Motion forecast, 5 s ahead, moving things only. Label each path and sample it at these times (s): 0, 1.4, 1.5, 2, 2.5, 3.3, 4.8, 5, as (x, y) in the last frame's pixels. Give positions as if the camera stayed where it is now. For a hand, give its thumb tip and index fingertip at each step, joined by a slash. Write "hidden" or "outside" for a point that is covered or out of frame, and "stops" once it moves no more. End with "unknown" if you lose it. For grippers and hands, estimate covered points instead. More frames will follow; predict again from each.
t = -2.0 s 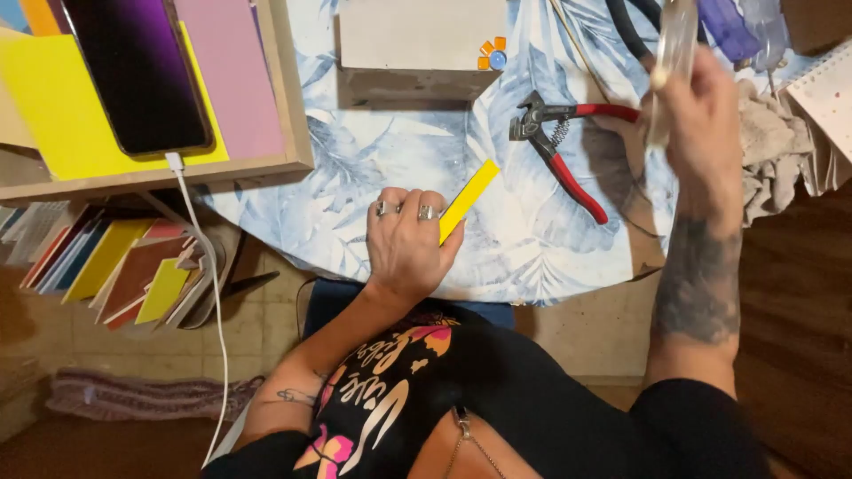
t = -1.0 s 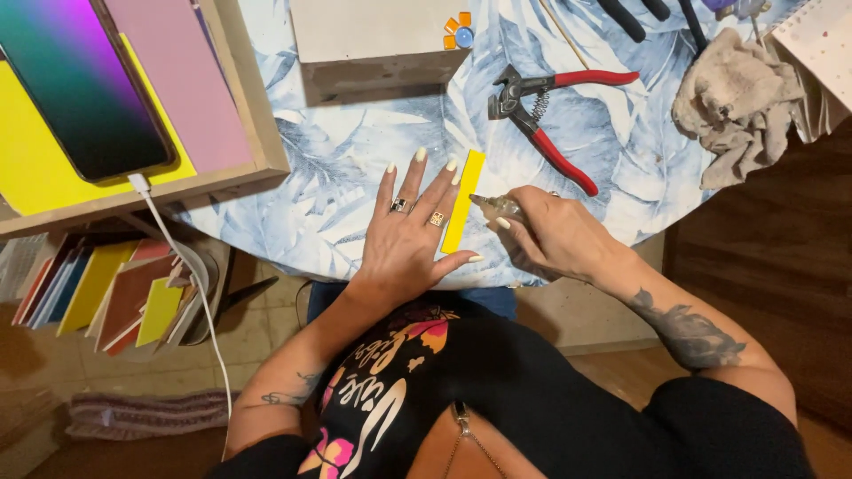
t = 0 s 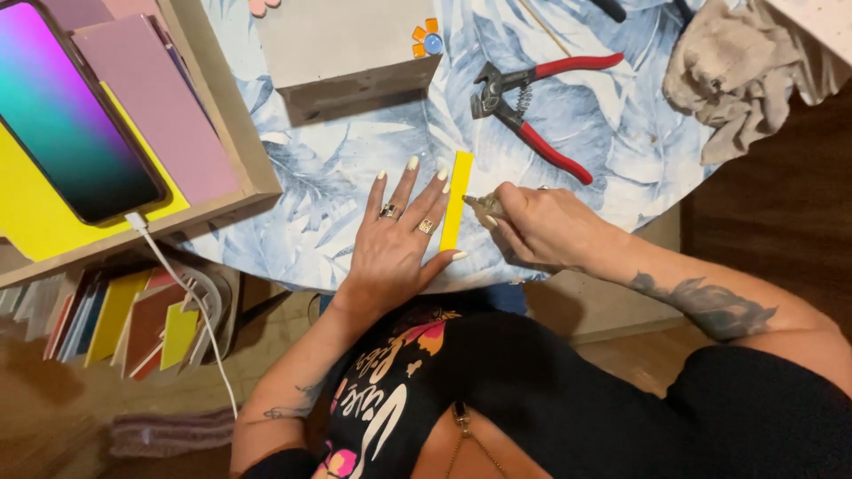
clear-handled glass cutter: (491, 205) (476, 214) (478, 217) (533, 215) (631, 161) (624, 152) stops
black-handled pliers: (608, 7) (608, 7) (608, 7) (608, 7) (608, 7) outside (520, 188) (521, 191)
yellow glass strip: (457, 201) (457, 203) (458, 204) (457, 206) (458, 191) (429, 143) (452, 141) (451, 143)
left hand: (466, 254)/(449, 190) (460, 251)/(450, 198) (461, 252)/(450, 196) (471, 253)/(434, 217) (453, 230)/(434, 206) (415, 191)/(414, 176) (432, 197)/(441, 180) (428, 198)/(440, 180)
right hand: (500, 224)/(501, 204) (487, 225)/(497, 207) (485, 227)/(495, 209) (543, 212)/(557, 180) (643, 99)/(632, 77) outside/(607, 39) (549, 197)/(553, 216) (548, 202)/(557, 219)

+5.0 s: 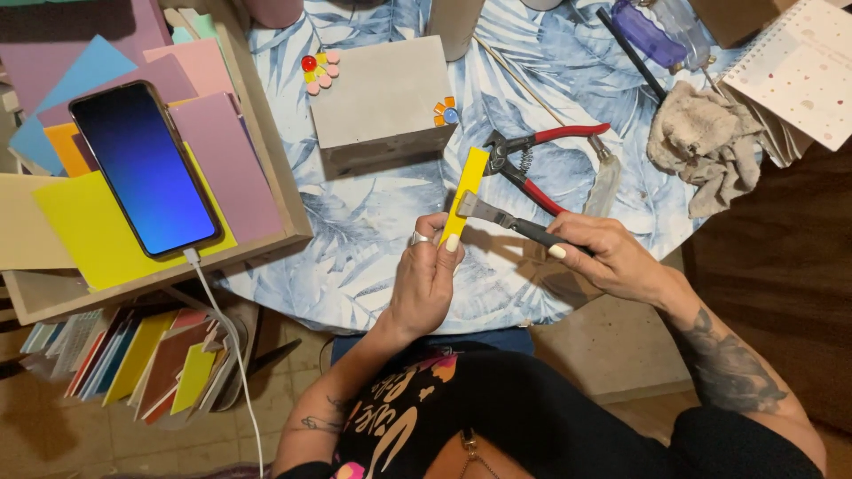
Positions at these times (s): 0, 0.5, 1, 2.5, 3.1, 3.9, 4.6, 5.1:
clear-handled glass cutter: (604, 184) (604, 184) (604, 184) (604, 184) (543, 231) (482, 247) stops
black-handled pliers: (524, 228) (499, 245) (579, 125) (586, 92) (588, 110) stops
yellow glass strip: (465, 196) (443, 222) (420, 211) (447, 229) (439, 245) (448, 248) stops
left hand: (445, 241)/(455, 226) (440, 210)/(441, 193) (412, 207)/(412, 197) (458, 253)/(436, 212) (455, 280)/(410, 231) (451, 293)/(426, 241) stops
right hand: (549, 245)/(558, 261) (529, 262)/(539, 265) (595, 157)/(593, 158) (558, 132)/(603, 124) (547, 223)/(562, 203) (510, 266)/(505, 241) stops

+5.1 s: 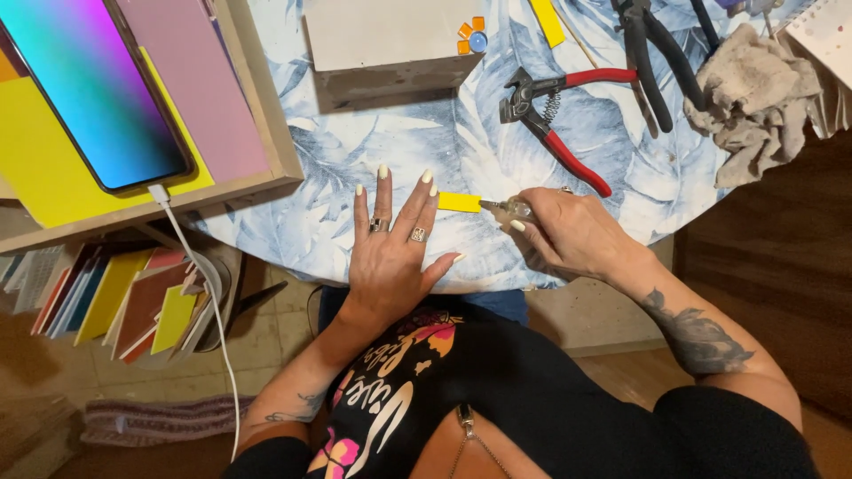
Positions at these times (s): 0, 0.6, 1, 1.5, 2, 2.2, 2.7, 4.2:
clear-handled glass cutter: (514, 209) (508, 209) (508, 206) (505, 207) (504, 208) (501, 207) (497, 207) (480, 206)
right hand: (521, 225)/(520, 200) (519, 230)/(531, 213) (518, 226)/(531, 212) (517, 231)/(534, 215) (518, 228)/(532, 217) (515, 231)/(529, 215) (509, 227)/(517, 214) (488, 224)/(500, 212)

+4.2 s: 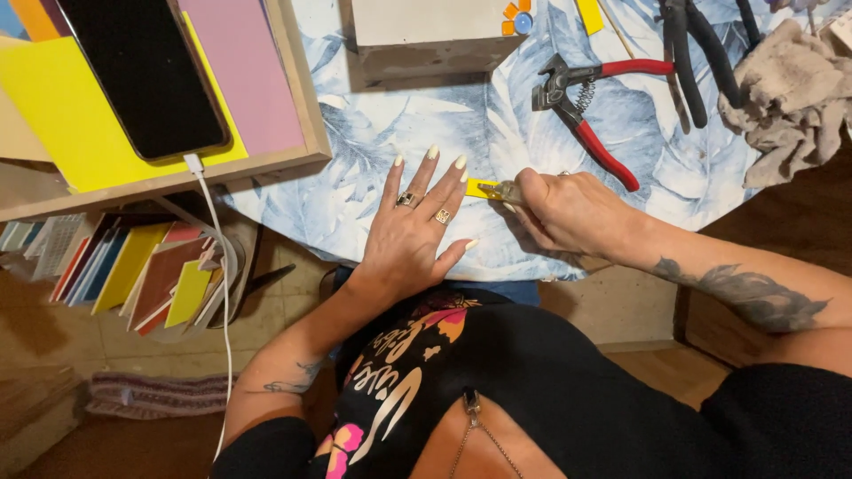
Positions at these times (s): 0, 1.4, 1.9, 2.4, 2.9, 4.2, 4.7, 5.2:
clear-handled glass cutter: (507, 192) (564, 192) (689, 166) (673, 121) stops
black-handled pliers: (690, 40) (690, 40) (690, 40) (688, 6) outside (589, 156) (582, 159) (575, 163)
yellow glass strip: (485, 189) (483, 188) (496, 194) (500, 165) (495, 150) (485, 140) (492, 150) (491, 151)
left hand: (473, 240)/(467, 182) (473, 204)/(472, 166) (481, 198)/(484, 185) (480, 176)/(482, 148) (468, 159)/(474, 127) (462, 147)/(466, 118) (473, 157)/(482, 130) (475, 158)/(485, 131)
right hand: (515, 210)/(527, 199) (561, 201)/(571, 170) (716, 111)/(695, 105) (681, 49)/(718, 54) outside (626, 189)/(605, 181) (622, 193)/(596, 185) (613, 192)/(596, 188)

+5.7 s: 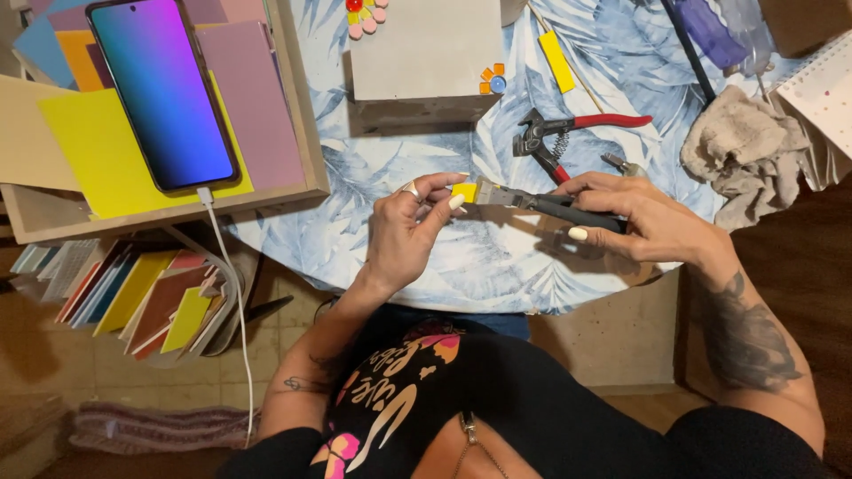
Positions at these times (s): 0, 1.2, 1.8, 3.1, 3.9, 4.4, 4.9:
black-handled pliers: (541, 204) (542, 208) (537, 206) (533, 207) (561, 199) (559, 199) (558, 210)
left hand: (452, 199)/(460, 176) (454, 186)/(458, 182) (452, 185)/(456, 183) (449, 184)/(450, 191) (443, 188)/(452, 171) (467, 199)/(457, 183) (467, 191)/(465, 180)
right hand: (577, 234)/(571, 227) (570, 234)/(574, 228) (580, 236)/(556, 179) (576, 234)/(570, 226) (597, 226)/(583, 234) (596, 234)/(593, 240) (594, 245)/(597, 257)

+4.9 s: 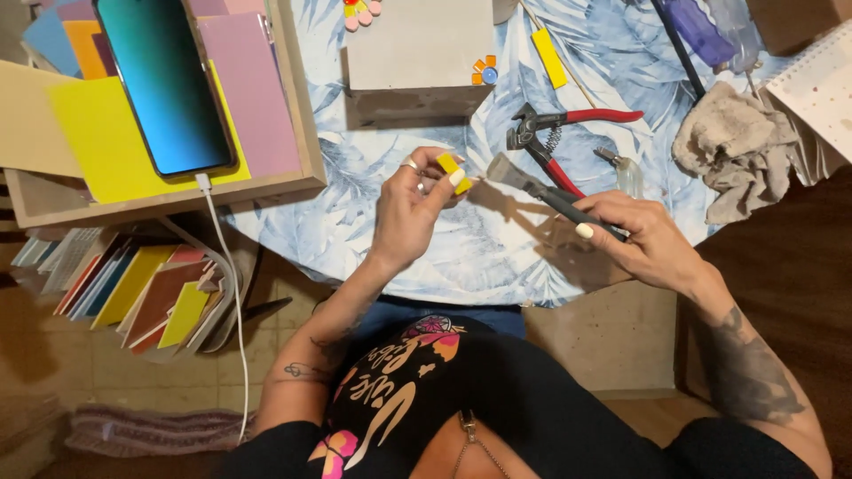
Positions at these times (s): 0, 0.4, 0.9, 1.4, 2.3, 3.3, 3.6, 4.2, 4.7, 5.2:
black-handled pliers: (547, 194) (537, 208) (526, 205) (522, 205) (525, 207) (539, 195) (610, 153) (645, 170) stops
yellow glass strip: (454, 173) (461, 173) (459, 172) (457, 171) (455, 175) (456, 170) (442, 184) (428, 203) (417, 207) (425, 204)
small yellow glass sliver: hidden hidden hidden hidden hidden (472, 178) (472, 178) (472, 178) (459, 189) (447, 200)
left hand: (459, 176)/(457, 166) (450, 167)/(455, 166) (447, 166)/(454, 166) (445, 166)/(452, 166) (446, 170)/(451, 170) (445, 167)/(452, 164) (435, 177)/(440, 177) (442, 217)/(431, 176) (427, 220)/(419, 180) (431, 217)/(432, 177)
right hand: (584, 230)/(588, 243) (568, 234)/(578, 249) (558, 231)/(571, 245) (551, 230)/(564, 245) (554, 237)/(556, 230) (563, 239)/(583, 233) (608, 201)/(626, 200) (503, 194)/(499, 172) (445, 213)/(442, 203) (464, 213)/(461, 208)

